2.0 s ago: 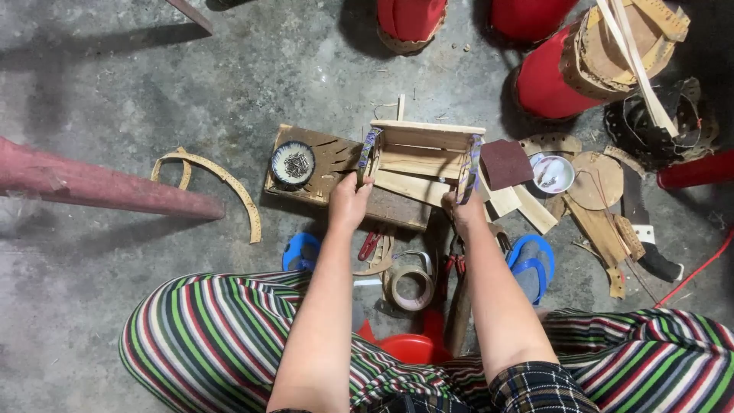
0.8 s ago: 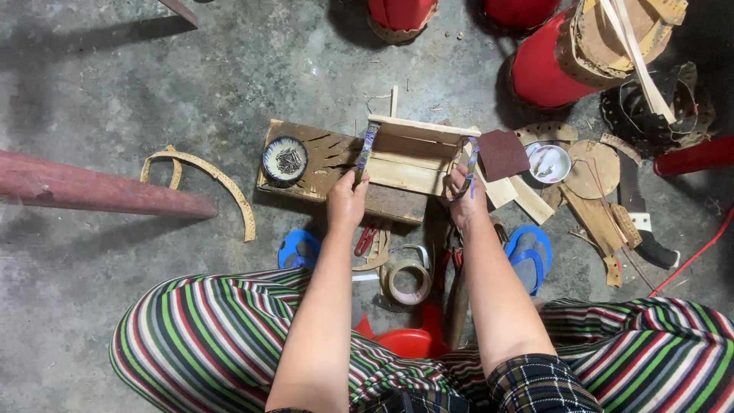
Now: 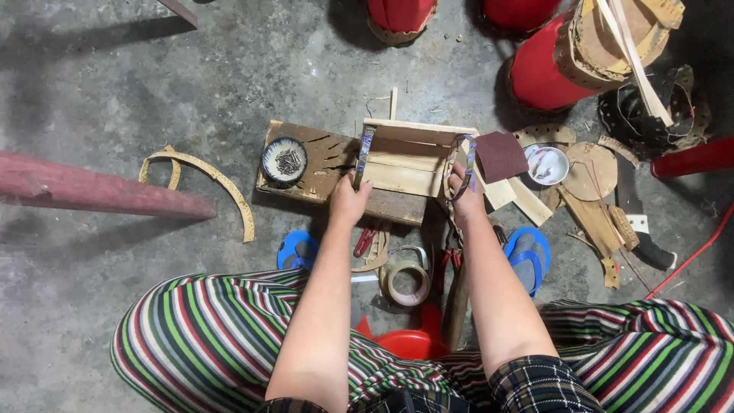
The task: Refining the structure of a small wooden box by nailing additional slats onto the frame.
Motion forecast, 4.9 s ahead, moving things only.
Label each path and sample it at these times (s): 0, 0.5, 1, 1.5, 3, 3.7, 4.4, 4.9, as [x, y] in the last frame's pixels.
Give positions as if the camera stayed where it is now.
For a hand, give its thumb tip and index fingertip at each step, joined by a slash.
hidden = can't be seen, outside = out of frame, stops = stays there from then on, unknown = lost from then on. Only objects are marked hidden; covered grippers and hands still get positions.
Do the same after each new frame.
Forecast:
small wooden slat box with purple-trimmed ends: [414, 158] [410, 158] [403, 157] [403, 155] [413, 154] [413, 144] [418, 174] [395, 179]
left hand: [372, 185]/[362, 185] [369, 184]/[360, 181] [364, 186]/[358, 182] [366, 189]/[358, 183] [369, 194]/[364, 189] [364, 192]/[359, 188] [397, 205]/[400, 201] [407, 208]/[405, 204]
right hand: [451, 176]/[455, 159] [446, 178]/[454, 162] [445, 171]/[448, 162] [441, 168]/[438, 165] [504, 236]/[467, 186] [282, 202]/[268, 180] [297, 173]/[294, 172] [276, 179]/[278, 179]

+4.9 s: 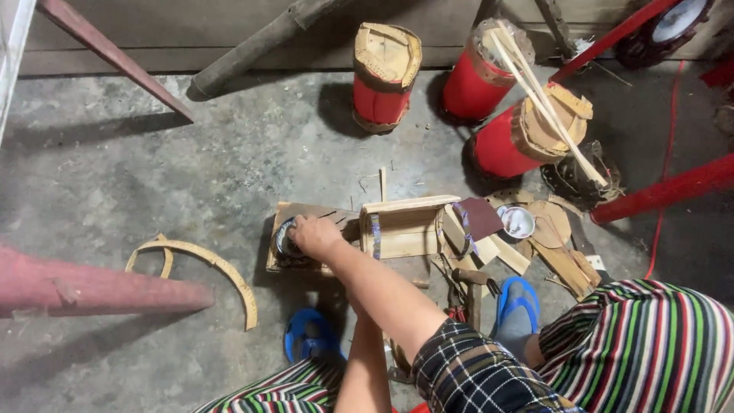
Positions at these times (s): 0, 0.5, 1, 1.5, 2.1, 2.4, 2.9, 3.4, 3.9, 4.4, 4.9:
small wooden slat box with purple-trimmed ends: [411, 228] [438, 217] [412, 206] [414, 203] [406, 208] [408, 211] [416, 214] stops
small metal nail: hidden [349, 206] [429, 209] [388, 222] [371, 214] hidden hidden hidden hidden hidden hidden
left hand: [424, 252]/[420, 250] [397, 254]/[392, 247] [379, 248]/[376, 234] [377, 243]/[371, 235] [363, 247]/[366, 234] [358, 244]/[362, 237] [365, 245]/[363, 241] [373, 235]/[372, 232] [360, 222]/[368, 224] [317, 223]/[315, 216] [319, 225]/[315, 218]
right hand: [300, 233]/[300, 234] [361, 207]/[355, 201] [431, 202]/[432, 204] [390, 223]/[392, 222] [373, 219]/[374, 222] [374, 220]/[376, 222] [375, 229]/[372, 225] [375, 229]/[374, 226] [371, 233]/[375, 232] stops

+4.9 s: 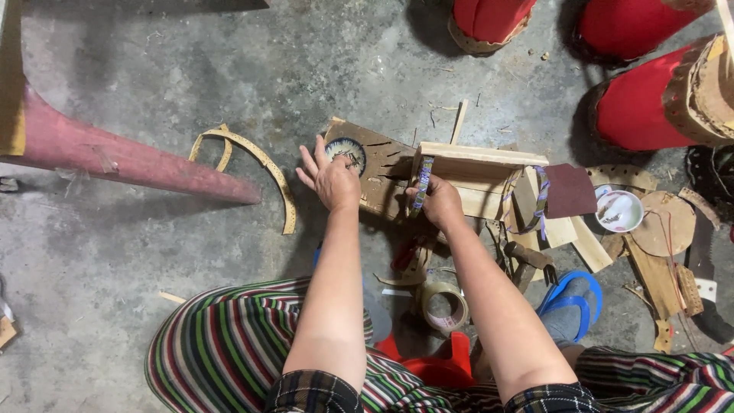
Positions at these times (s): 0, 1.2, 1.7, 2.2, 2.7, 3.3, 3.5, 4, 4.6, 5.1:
small metal nail: hidden hidden hidden hidden hidden [342, 154] [344, 155] [337, 154] [340, 157] [408, 183]
left hand: [354, 172]/[350, 163] [338, 153]/[329, 144] [340, 163]/[345, 158] [345, 161]/[342, 161] [351, 159]/[343, 160] [340, 160]/[334, 146] [339, 159]/[338, 149] [325, 157]/[333, 146] [332, 156]/[331, 151] [403, 185]/[403, 180]

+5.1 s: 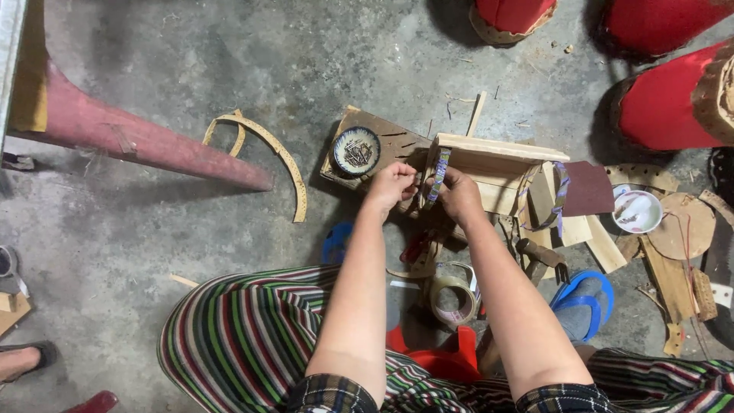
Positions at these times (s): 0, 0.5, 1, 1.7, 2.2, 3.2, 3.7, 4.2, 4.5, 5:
small wooden slat box with purple-trimmed ends: [497, 176] [491, 176] [485, 177] [481, 172] [484, 176] [489, 175] [475, 171] [469, 169] [468, 170] [475, 170]
left hand: [412, 176]/[413, 171] [408, 184]/[411, 180] [413, 183]/[419, 178] [422, 176]/[429, 175] [420, 182]/[421, 179] [428, 183]/[430, 183] [411, 168]/[411, 169] [414, 181]/[417, 179] [416, 183]/[417, 178] [425, 181]/[424, 179]
right hand: [427, 184]/[430, 178] [435, 185]/[436, 184] [433, 186]/[433, 185] [432, 182]/[433, 183] [435, 181]/[436, 183] [469, 189]/[468, 181] [444, 215]/[432, 188] stops

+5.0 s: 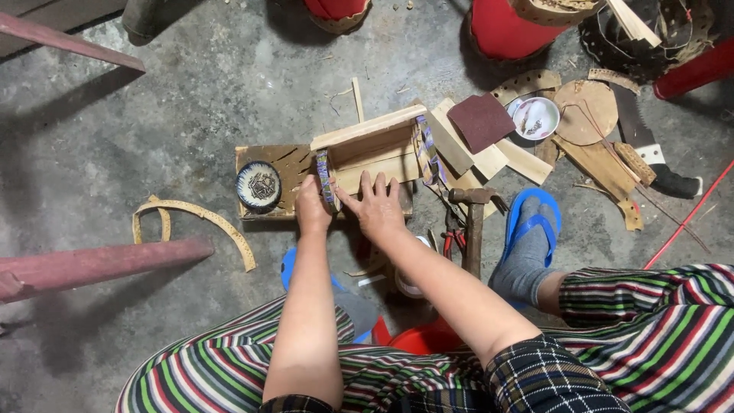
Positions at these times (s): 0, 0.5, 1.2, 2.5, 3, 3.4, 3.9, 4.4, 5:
claw hammer with wooden handle: [474, 237] [474, 237] [474, 237] [508, 225] [412, 218] [383, 209] [355, 203] [356, 199] [363, 197]
right hand: [365, 208]/[337, 189] [363, 201]/[338, 181] [367, 206]/[344, 191] [504, 191]/[517, 179] [401, 218]/[400, 209] [379, 221]/[391, 200] [349, 210]/[360, 193] [351, 206]/[361, 192] [352, 204]/[366, 190]

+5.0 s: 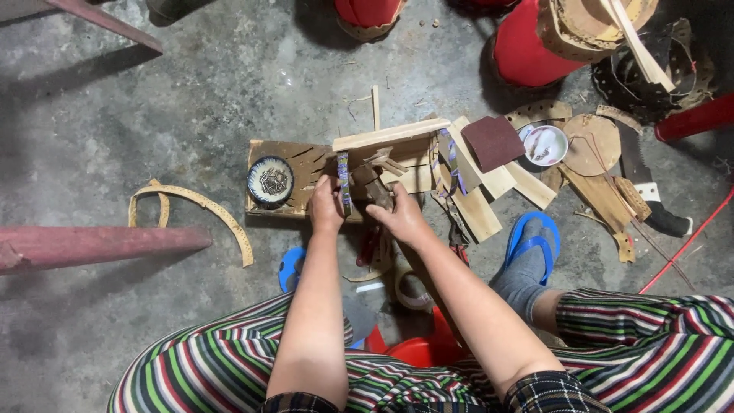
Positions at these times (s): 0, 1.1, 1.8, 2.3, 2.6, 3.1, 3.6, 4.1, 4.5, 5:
left hand: [337, 192]/[340, 187] [342, 191]/[344, 188] [337, 189]/[337, 185] [342, 186]/[342, 183] [339, 186]/[339, 184] [337, 175]/[338, 179] [337, 182]/[337, 186] [338, 196]/[341, 188] [339, 185]/[339, 187] [335, 181]/[335, 185]
right hand: [369, 207]/[382, 194] [371, 201]/[383, 180] [374, 197]/[383, 177] [377, 201]/[384, 181] [375, 198]/[383, 179] [380, 203]/[389, 179] [381, 200]/[392, 174] [380, 199]/[383, 178] stops

